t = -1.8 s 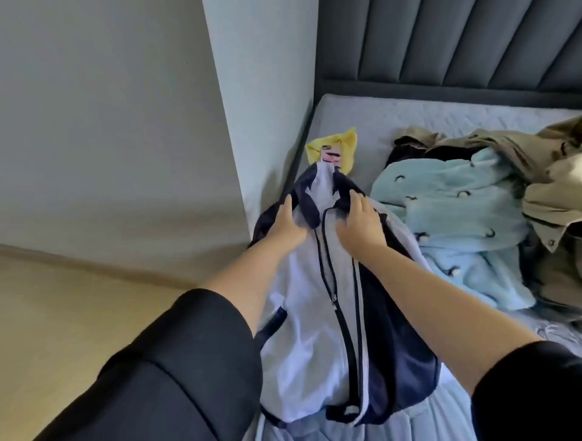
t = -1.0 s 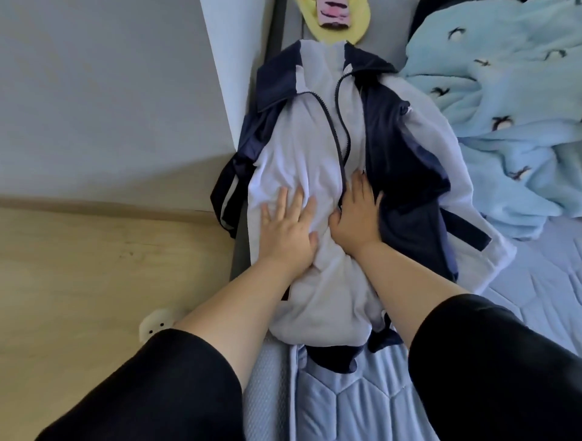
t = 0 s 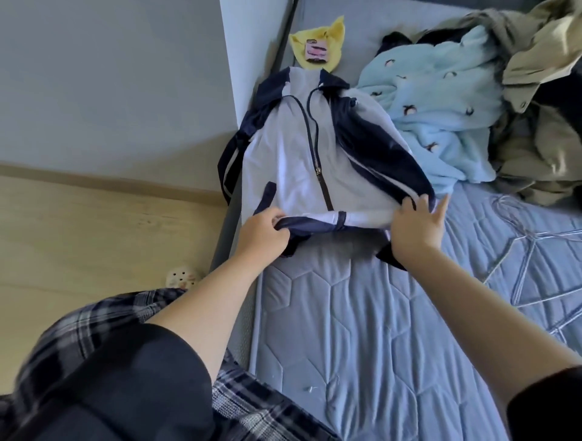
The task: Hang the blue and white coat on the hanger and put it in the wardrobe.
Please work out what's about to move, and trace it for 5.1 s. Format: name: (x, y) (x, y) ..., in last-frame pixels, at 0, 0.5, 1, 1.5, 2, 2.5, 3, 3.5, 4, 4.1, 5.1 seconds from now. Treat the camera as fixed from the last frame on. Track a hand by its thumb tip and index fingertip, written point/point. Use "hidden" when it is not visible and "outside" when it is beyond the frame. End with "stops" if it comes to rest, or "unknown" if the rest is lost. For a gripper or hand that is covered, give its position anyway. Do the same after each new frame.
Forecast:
blue and white zip-up coat: (320, 164) (313, 165) (313, 163) (312, 163) (313, 174) (312, 175) (315, 183) (313, 185) (314, 197) (314, 200) (315, 205)
left hand: (277, 229)/(287, 226) (273, 228)/(279, 222) (246, 214)/(250, 220) (255, 216)/(257, 226) (262, 219)/(251, 227) (259, 224)/(264, 220) (236, 243)/(246, 233) (228, 271)/(250, 258) (268, 286)/(262, 298) (295, 272)/(276, 295) (417, 290)/(420, 263)
right hand: (399, 229)/(401, 209) (334, 212)/(336, 201) (366, 207)/(363, 213) (344, 214)/(339, 220) (336, 237)/(348, 230) (339, 196)/(354, 192) (416, 222)/(410, 212) (430, 246)/(428, 224) (418, 268)/(414, 261) (397, 261)/(394, 259) (478, 278)/(490, 264)

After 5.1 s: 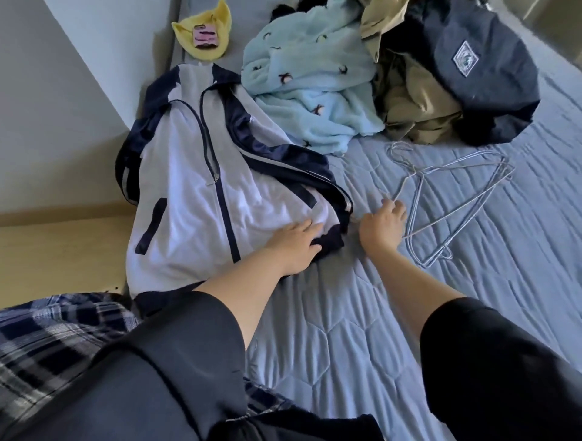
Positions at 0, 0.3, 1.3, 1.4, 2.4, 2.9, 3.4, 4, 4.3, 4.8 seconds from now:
blue and white zip-up coat: (220, 186) (220, 186) (220, 186) (220, 186) (220, 186) (220, 186) (220, 186) (218, 185) (211, 189) (183, 189)
pale pink wire hanger: (436, 194) (438, 194) (210, 109) (197, 146) (212, 185) (248, 144) (261, 177) (254, 169) (244, 126) (227, 133)
left hand: (318, 242)/(320, 218) (313, 239)/(316, 219) (196, 234)/(201, 222) (185, 229)/(192, 217) (159, 223)/(163, 218) (157, 183)/(165, 175) (179, 122)/(169, 101) (162, 137)/(166, 134) (130, 156)/(133, 151) (116, 160)/(138, 147)
right hand: (375, 219)/(385, 204) (377, 220)/(378, 219) (242, 184)/(232, 191) (250, 179)/(238, 178) (182, 157)/(206, 149) (237, 101)/(247, 112) (238, 136)/(248, 151) (237, 128)/(241, 140) (244, 74)/(243, 93) (193, 76)/(209, 96)

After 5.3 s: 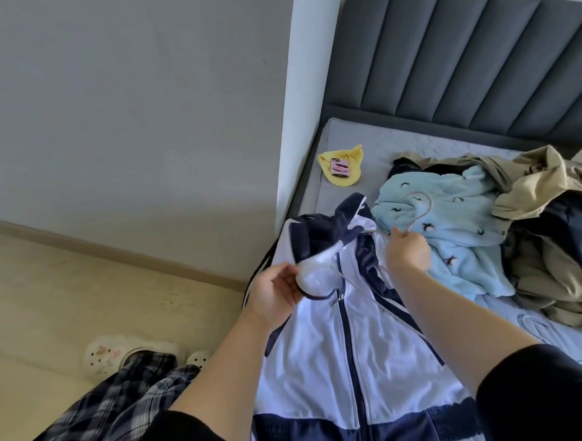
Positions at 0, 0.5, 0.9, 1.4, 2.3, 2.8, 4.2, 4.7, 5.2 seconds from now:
blue and white zip-up coat: (344, 314) (344, 324) (345, 324) (342, 324) (340, 328) (342, 320) (337, 316) hidden outside
pale pink wire hanger: (377, 264) (370, 270) (365, 270) (343, 261) (283, 251) (292, 255) (290, 246) outside outside
left hand: (292, 266)/(297, 275) (255, 267)/(251, 275) (294, 262)/(301, 257) (299, 252)/(289, 265) (257, 257)/(255, 262) (272, 261)/(275, 265) (256, 228)/(261, 235) outside outside
right hand: (398, 226)/(399, 242) (386, 227)/(383, 241) (374, 229)/(374, 243) (354, 224)/(355, 239) (340, 259)/(342, 264) (374, 229)/(376, 223) (310, 215)/(311, 226) outside outside

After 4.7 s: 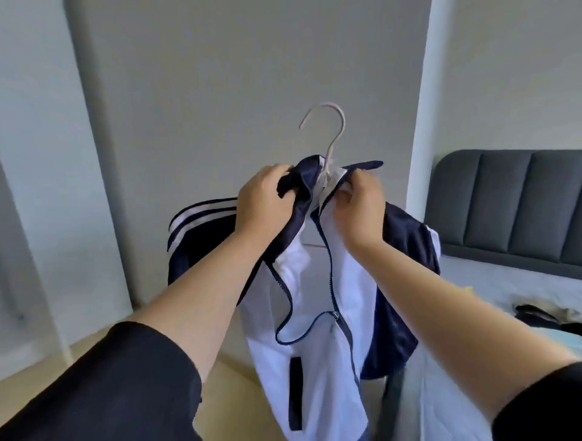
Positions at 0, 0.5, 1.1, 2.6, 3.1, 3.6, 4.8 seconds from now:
blue and white zip-up coat: (314, 300) (241, 314) (253, 329) (266, 356) (245, 360) (251, 369) (251, 357)
pale pink wire hanger: (314, 214) (241, 253) (239, 251) (239, 271) (225, 283) (238, 296) (255, 285)
left hand: (288, 190)/(290, 183) (218, 238)/(207, 246) (211, 234)/(204, 242) (200, 250)/(197, 264) (188, 266)/(184, 279) (204, 277)/(199, 290) (222, 268)/(217, 280)
right hand: (350, 196)/(344, 194) (253, 225)/(265, 237) (286, 274)/(275, 273) (340, 278)/(345, 281) (323, 290)/(320, 290) (303, 254)/(316, 272) (284, 271)/(293, 277)

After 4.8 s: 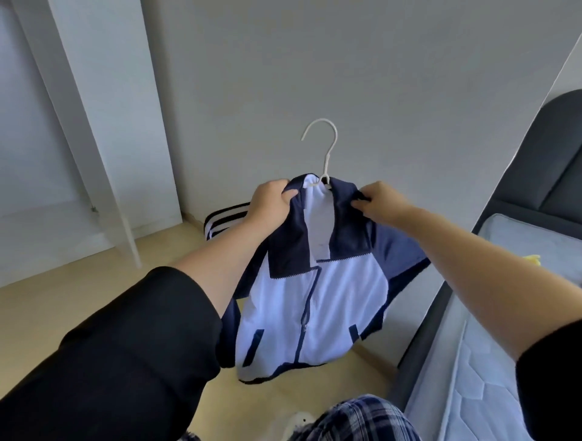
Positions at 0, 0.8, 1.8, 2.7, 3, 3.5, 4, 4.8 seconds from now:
blue and white zip-up coat: (311, 282) (321, 293) (320, 306) (317, 324) (310, 326) (318, 308) (315, 308) (303, 312)
pale pink wire hanger: (323, 214) (330, 219) (334, 232) (345, 252) (334, 254) (339, 241) (344, 232) (336, 240)
left hand: (289, 189)/(284, 201) (302, 245)/(285, 258) (322, 211)/(319, 206) (335, 223)/(315, 235) (328, 229)/(306, 239) (312, 214)/(297, 219) (318, 217)/(318, 217) (315, 228)/(314, 234)
right hand: (355, 204)/(366, 211) (370, 209)/(373, 218) (378, 222)/(375, 226) (378, 207)/(364, 204) (354, 230)/(353, 229) (406, 206)/(404, 195) (357, 199)/(355, 230) (342, 218)/(343, 238)

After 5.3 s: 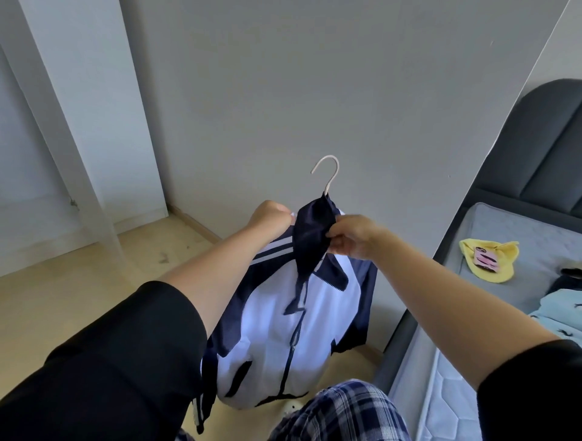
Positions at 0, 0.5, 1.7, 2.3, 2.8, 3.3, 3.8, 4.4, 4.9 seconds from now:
blue and white zip-up coat: (291, 305) (300, 293) (566, 312) outside outside outside outside outside outside
pale pink wire hanger: (318, 232) (315, 216) outside outside outside outside (566, 316) (515, 330) (483, 339)
left hand: (289, 223)/(283, 219) (303, 204)/(284, 216) outside/(558, 122) (563, 221)/(575, 230) outside outside (537, 276)/(527, 282) outside outside
right hand: (329, 238)/(318, 228) (345, 218)/(342, 200) outside outside unknown

